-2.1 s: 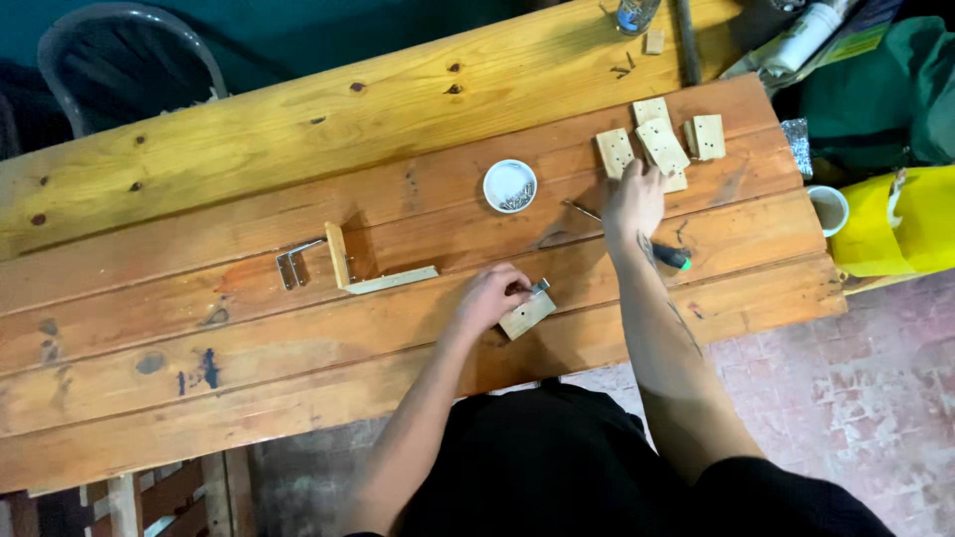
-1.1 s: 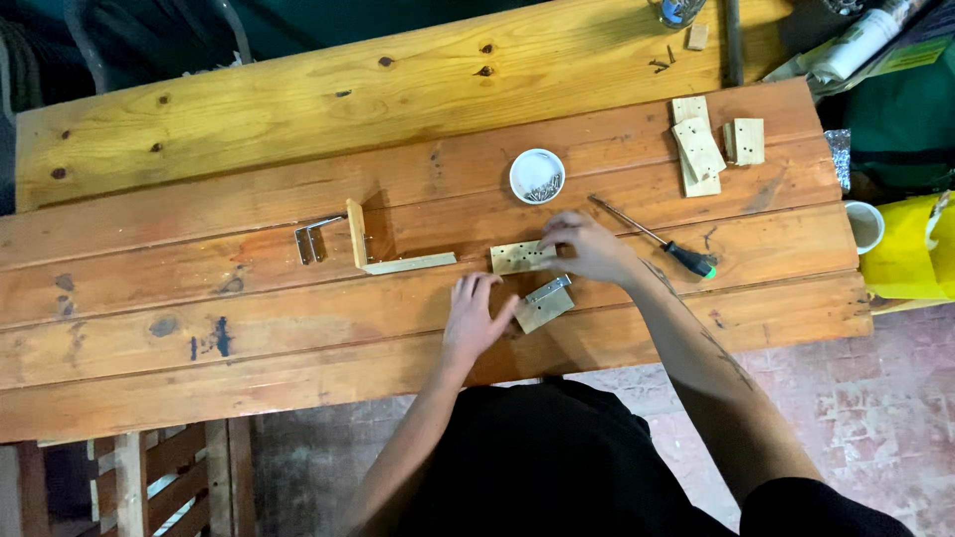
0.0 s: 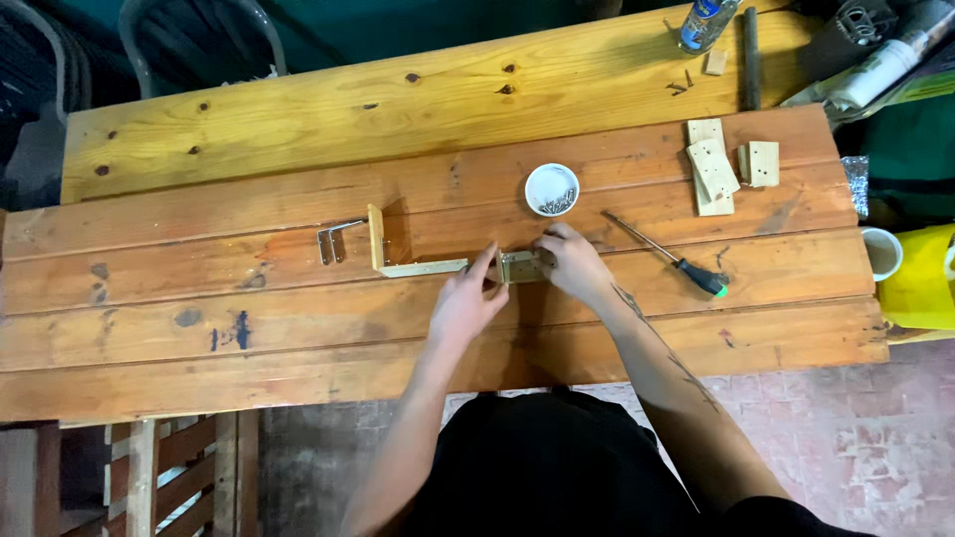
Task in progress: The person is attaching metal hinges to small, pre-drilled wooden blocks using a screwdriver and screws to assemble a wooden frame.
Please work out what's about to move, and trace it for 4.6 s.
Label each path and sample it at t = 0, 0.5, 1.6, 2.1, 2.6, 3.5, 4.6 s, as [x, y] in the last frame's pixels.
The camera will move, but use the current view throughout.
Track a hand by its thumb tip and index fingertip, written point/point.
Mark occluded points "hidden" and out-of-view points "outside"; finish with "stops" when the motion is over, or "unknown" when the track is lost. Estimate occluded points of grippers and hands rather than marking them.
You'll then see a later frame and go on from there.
short wooden block with metal bracket: [500, 267] [497, 277] [483, 283] [482, 287] [483, 286] stops
pre-drilled wooden block: [524, 267] [522, 277] [511, 289] [514, 292] stops
small metal screw: hidden hidden hidden hidden hidden [548, 253] [525, 283]
left hand: [505, 287]/[495, 245] [511, 300]/[491, 276] [525, 318]/[513, 286] [526, 316]/[511, 281] [534, 310]/[511, 283] [521, 306]/[512, 298] [520, 318]/[514, 293]
right hand: [538, 268]/[537, 249] [539, 275]/[536, 266] [523, 289]/[528, 280] [528, 287]/[531, 279] [556, 215]/[556, 211] [541, 260]/[541, 261] [528, 283]/[531, 279]

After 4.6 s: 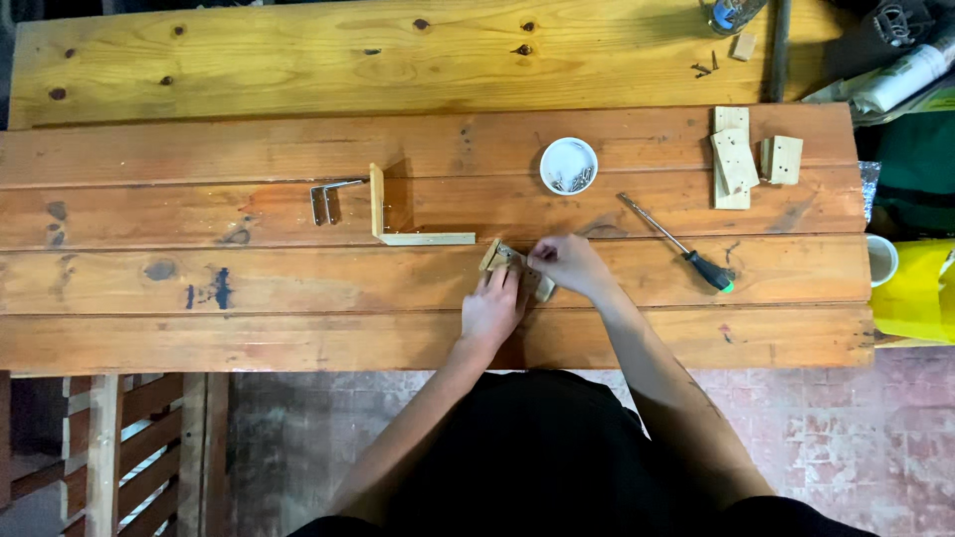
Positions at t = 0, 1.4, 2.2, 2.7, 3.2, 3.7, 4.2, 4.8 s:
short wooden block with metal bracket: [489, 255] [512, 231] [514, 230] [513, 229] [514, 228] [509, 229] [513, 228] [516, 225]
black and green screwdriver: [691, 255] [693, 268] [566, 263] [560, 270] [584, 262] [554, 257] [555, 257] [551, 250]
left hand: [520, 297]/[516, 271] [527, 278]/[527, 272] stops
right hand: [532, 262]/[534, 257] [687, 279]/[708, 266] [559, 265]/[564, 246] [551, 264]/[567, 262] [565, 268]/[589, 254] [536, 261]/[578, 255] [540, 257]/[576, 250] [546, 242]/[571, 242]

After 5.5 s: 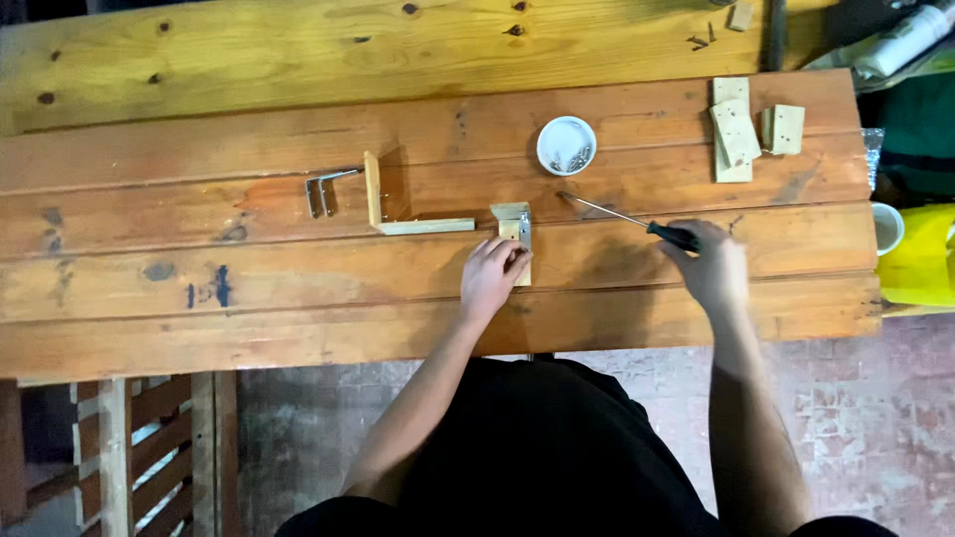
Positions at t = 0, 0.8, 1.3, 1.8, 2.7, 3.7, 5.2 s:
black and green screwdriver: [654, 228] [652, 184] [652, 184] [652, 184] [652, 184] [658, 199] [554, 216]
small metal screw: hidden hidden [572, 178] [532, 230] [520, 226] stops
left hand: [532, 259]/[525, 252] [527, 267]/[524, 249] [530, 264]/[523, 249] [531, 265]/[525, 245] [522, 248]/[517, 242] stops
right hand: [656, 245]/[668, 226] [585, 159]/[581, 162] [575, 186]/[575, 176] [543, 233]/[539, 229] [524, 230]/[539, 217] [672, 219]/[679, 197] [552, 221]/[555, 204]

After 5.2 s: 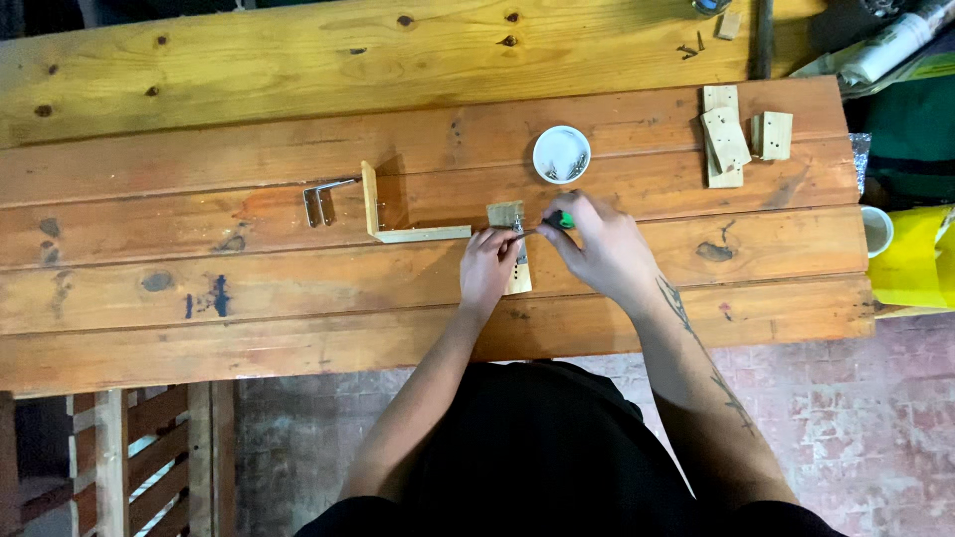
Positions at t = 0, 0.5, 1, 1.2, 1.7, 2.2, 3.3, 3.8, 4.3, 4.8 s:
short wooden block with metal bracket: [504, 212] [505, 211] [503, 211] [503, 213] [505, 212] [507, 211] [534, 223] [538, 237] [455, 138] [416, 123]
pre-drilled wooden block: [516, 263] [516, 262] [515, 262] [516, 262] [517, 263] [512, 260] [508, 258] [503, 264] [422, 181] [386, 157]
black and green screwdriver: [551, 222] [561, 213] [555, 208] [539, 219] [544, 225] [621, 217] [645, 250] stops
left hand: [516, 247]/[516, 242] [517, 248]/[516, 243] [517, 248]/[515, 242] [517, 248]/[513, 243] [518, 249]/[513, 243] [516, 247]/[513, 243] [519, 287]/[499, 262] [510, 300]/[493, 278] [436, 228]/[416, 199] [396, 196]/[379, 174]
right hand: [549, 228]/[551, 210] [538, 221]/[566, 208] [536, 222]/[567, 208] [552, 234]/[558, 224] [546, 238]/[560, 228] [628, 218]/[642, 222] [551, 235]/[547, 209] [550, 253]/[549, 237] [487, 153]/[490, 151] [435, 140]/[435, 125]

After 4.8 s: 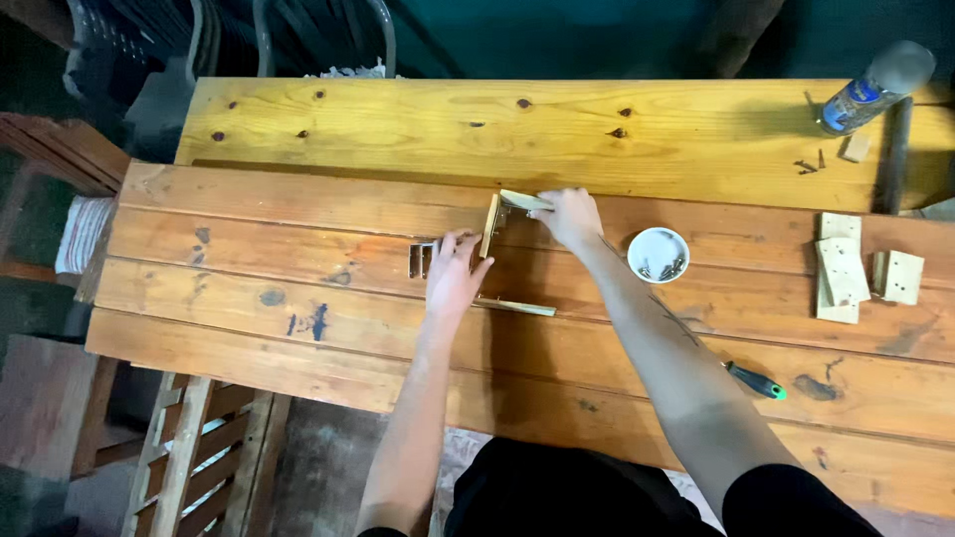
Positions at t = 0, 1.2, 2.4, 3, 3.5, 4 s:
left hand: [493, 265]/[481, 243] [482, 263]/[467, 244] [472, 252]/[470, 228] [474, 242]/[473, 224] [476, 244]/[475, 224] [472, 250]/[471, 233]
right hand: [536, 216]/[538, 201] [525, 221]/[521, 208] [525, 218]/[525, 204] [525, 216]/[525, 197] [527, 215]/[528, 197] [556, 226]/[565, 195]

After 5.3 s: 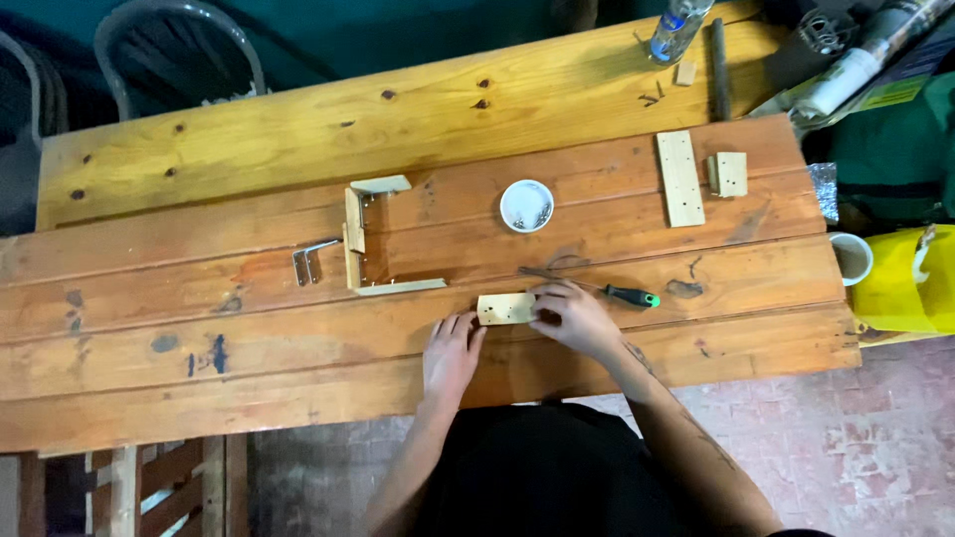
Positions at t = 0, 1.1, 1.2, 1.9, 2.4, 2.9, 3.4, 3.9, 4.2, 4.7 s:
pre-drilled wooden block: [507, 309] [487, 311] [487, 311] [487, 311] [490, 299] [488, 293] [486, 293] [486, 293] [492, 296] [485, 300]
metal L-shaped bracket: [309, 254] [309, 264] [303, 263] [490, 313] [490, 314] [486, 305] stops
left hand: [487, 334]/[476, 320] [314, 284]/[298, 293] [296, 286]/[295, 298] [467, 335]/[472, 316] [479, 328]/[476, 310] [475, 315]/[468, 299] [495, 329]/[482, 329] [498, 320]/[492, 312] stops
right hand: [534, 322]/[542, 317] [317, 240]/[322, 245] [318, 239]/[324, 245] [506, 312]/[505, 305] [511, 324]/[513, 317] [507, 314]/[507, 308] [507, 314]/[507, 303] [506, 308]/[507, 302] [520, 224]/[517, 223] [533, 217]/[530, 218]

